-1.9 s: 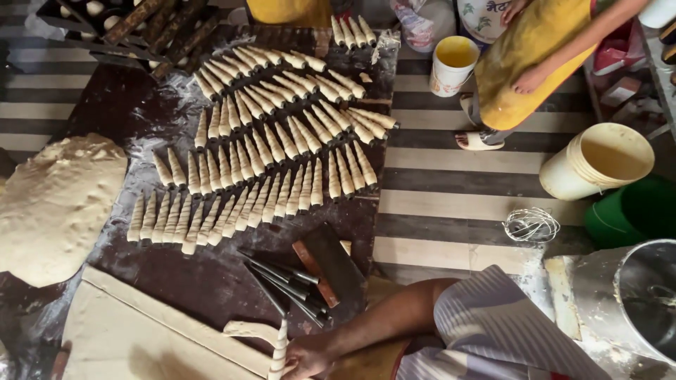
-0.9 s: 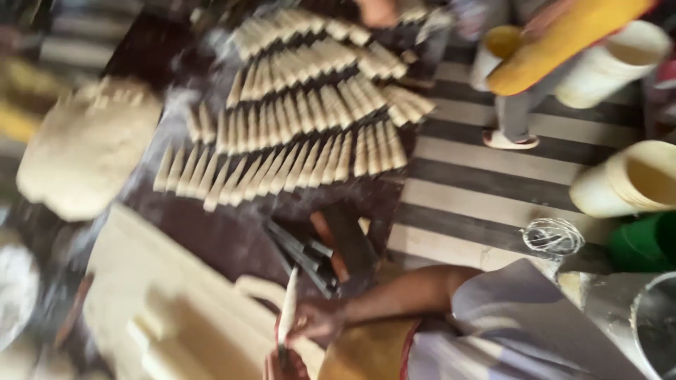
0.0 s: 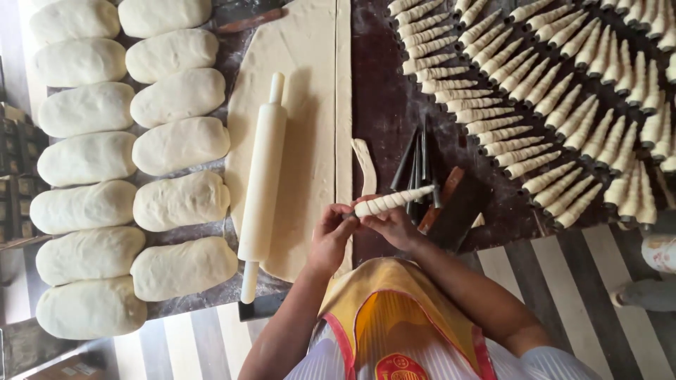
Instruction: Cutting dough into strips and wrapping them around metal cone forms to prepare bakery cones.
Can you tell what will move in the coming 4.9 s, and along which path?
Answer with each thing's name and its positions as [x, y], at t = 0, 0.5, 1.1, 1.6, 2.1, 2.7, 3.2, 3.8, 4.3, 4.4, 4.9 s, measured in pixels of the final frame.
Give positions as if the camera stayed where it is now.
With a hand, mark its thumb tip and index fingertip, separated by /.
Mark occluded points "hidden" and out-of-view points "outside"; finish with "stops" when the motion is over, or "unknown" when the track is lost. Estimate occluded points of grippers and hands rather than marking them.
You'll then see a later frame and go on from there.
dough-wrapped metal cone: [391, 201] [386, 191] [370, 199] [342, 181] [409, 174] [402, 116] [393, 126] stops
metal cone form: hidden hidden hidden hidden hidden hidden hidden [292, 213] [304, 227] [323, 217] [363, 211]
short dough strip: [365, 167] [365, 167] [365, 167] [365, 167] [365, 167] [365, 167] [365, 167] [347, 170] [360, 181] [360, 185] [362, 189]
left hand: [351, 215]/[351, 210] [350, 217]/[349, 216] [360, 219]/[343, 199] [338, 198]/[330, 197] [403, 194]/[391, 182] [399, 142]/[387, 133] [382, 189]/[377, 183] [293, 240]/[304, 232] [320, 245]/[318, 245] [332, 236]/[332, 236] [372, 238]/[363, 233]
right hand: [364, 220]/[361, 202] [364, 218]/[358, 201] [356, 227]/[355, 218] [355, 233]/[350, 228] [387, 208]/[380, 207] [455, 190]/[447, 186] [422, 183]/[416, 181] [339, 217]/[341, 210] [368, 194]/[368, 183] [366, 203]/[365, 187] [373, 239]/[375, 203]

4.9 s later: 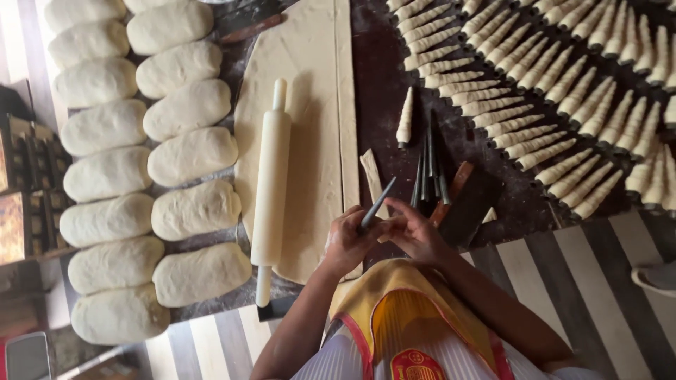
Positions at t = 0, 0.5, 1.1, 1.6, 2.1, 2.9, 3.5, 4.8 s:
metal cone form: [376, 205] [373, 217] [370, 221] [357, 233] [356, 226] [353, 229] [354, 225] [378, 225]
short dough strip: [374, 185] [373, 199] [369, 186] [374, 198] [374, 193] [368, 193] [370, 192] [371, 199]
left hand: [386, 231]/[377, 226] [361, 226]/[362, 216] [365, 240]/[365, 229] [338, 253]/[346, 245] [332, 241]/[337, 234] [332, 247]/[342, 244] [338, 244]/[346, 239] [347, 243]/[358, 236]
right hand: [387, 232]/[388, 198] [392, 206]/[385, 201] [389, 213]/[382, 210] [380, 213]/[369, 207] [384, 209]/[374, 206] [376, 216]/[367, 214] [377, 219]/[365, 212] [382, 226]/[380, 223]

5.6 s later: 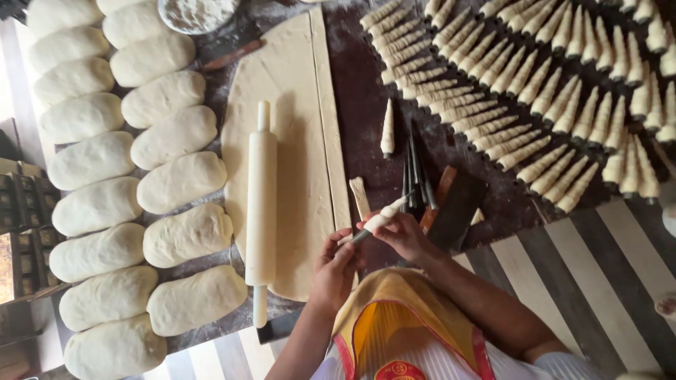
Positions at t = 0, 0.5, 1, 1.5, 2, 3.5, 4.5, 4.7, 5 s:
metal cone form: [378, 220] [379, 221] [390, 208] [388, 202] [380, 202] [382, 207] [376, 201] stops
short dough strip: [368, 211] [376, 217] [389, 210] [388, 202] [380, 202] [382, 207] [376, 201] stops
left hand: [344, 243]/[346, 237] [344, 239]/[350, 235] [354, 227]/[355, 225] [356, 228]/[357, 228] [352, 232]/[353, 235] [360, 242]/[356, 239] [360, 240]/[353, 240] [362, 242]/[356, 239] [360, 239]/[350, 236]

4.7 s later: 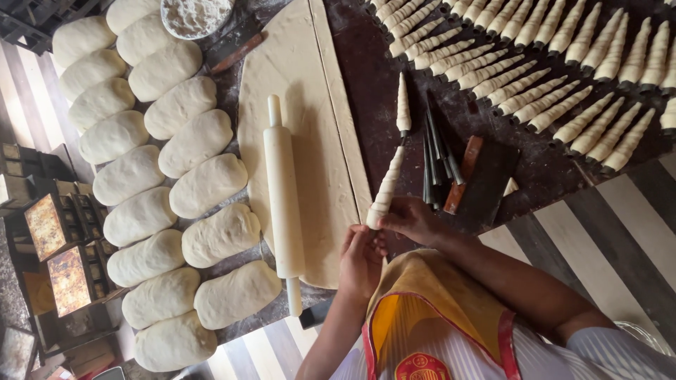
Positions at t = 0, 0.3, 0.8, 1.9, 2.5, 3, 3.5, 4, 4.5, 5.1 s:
metal cone form: [386, 188] [382, 185] [394, 196] [500, 187] [497, 161] [458, 131] [392, 94] [401, 107] stops
short dough strip: [386, 188] [382, 185] [394, 196] [500, 187] [497, 161] [458, 131] [392, 94] [401, 107] stops
long dough strip: [343, 127] [343, 127] [343, 127] [343, 127] [343, 127] [343, 127] [343, 127] [343, 127] [343, 127] [387, 121]
left hand: [370, 230]/[365, 227] [369, 227]/[359, 224] [398, 229]/[382, 222] [482, 213]/[472, 202] [496, 185]/[474, 172] [452, 161]/[437, 156] [398, 118]/[382, 115] [440, 189]/[419, 168] [425, 199]/[419, 193] [426, 205]/[422, 203]
right hand: [378, 222]/[376, 217] [378, 221]/[375, 213] [400, 232]/[395, 223] [532, 165]/[531, 164] [486, 190]/[473, 193] [460, 177]/[453, 156] [484, 160]/[484, 133] [471, 164]/[466, 146] [441, 139]/[437, 127] [363, 35]/[370, 33]

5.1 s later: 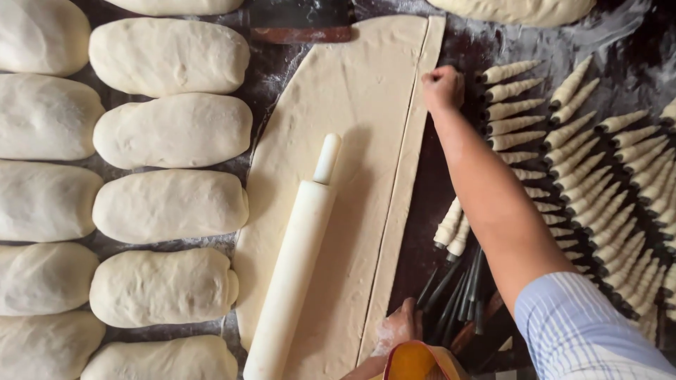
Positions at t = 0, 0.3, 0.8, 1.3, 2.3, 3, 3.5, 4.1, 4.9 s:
metal cone form: [426, 290] [426, 286] [407, 313] [381, 349] [442, 339] [431, 349] [433, 375] outside [449, 355]
long dough strip: [405, 185] [405, 185] [425, 248] [450, 287] [436, 265] [444, 269] [452, 280] [449, 277] [453, 273]
left hand: [420, 312]/[413, 304] [420, 312]/[413, 302] [417, 343]/[417, 324] [372, 363]/[407, 356] [436, 369]/[420, 349] outside/[416, 368] outside outside outside/[432, 374]
right hand: [426, 72]/[434, 75] [453, 89]/[456, 83] [433, 343]/[418, 314] outside [425, 358]/[412, 340] [446, 333]/[439, 323] [460, 338]/[451, 315] [456, 343]/[439, 331] [452, 345]/[438, 327]

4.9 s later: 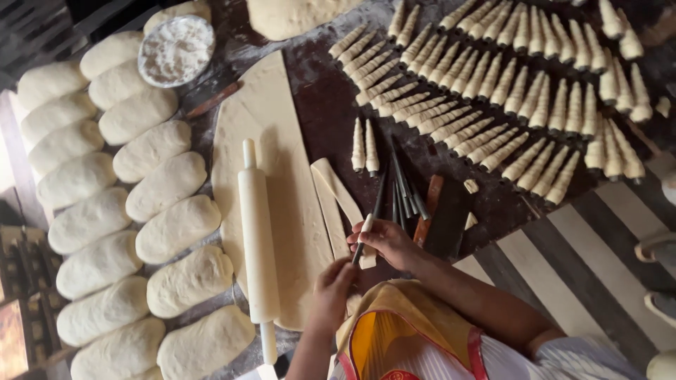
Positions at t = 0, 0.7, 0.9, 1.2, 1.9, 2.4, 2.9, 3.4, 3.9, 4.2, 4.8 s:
metal cone form: [360, 245] [361, 247] [362, 249] [362, 248] [362, 244] [379, 239] [378, 239] [382, 231] [382, 230] [376, 225] [374, 224]
long dough strip: [336, 188] [349, 190] [348, 189] [343, 189] [335, 193] [336, 194] [328, 195] [329, 195] [332, 197] [329, 195] [326, 200]
left hand: [349, 270]/[350, 261] [341, 271]/[343, 269] [340, 270]/[347, 269] [329, 266]/[336, 262] [324, 259]/[339, 258] [342, 259]/[350, 255] [346, 254]/[351, 252] [345, 252]/[348, 251] [346, 251]/[351, 250] [344, 249]/[346, 245] [340, 243]/[343, 241]
right hand: [362, 238]/[354, 233] [365, 246]/[359, 241] [366, 247]/[360, 239] [364, 249]/[356, 239] [360, 250]/[353, 240] [373, 249]/[365, 239] [374, 249]/[367, 237] [373, 247]/[366, 235] [370, 245]/[364, 233] [366, 246]/[358, 233] [357, 246]/[349, 229]

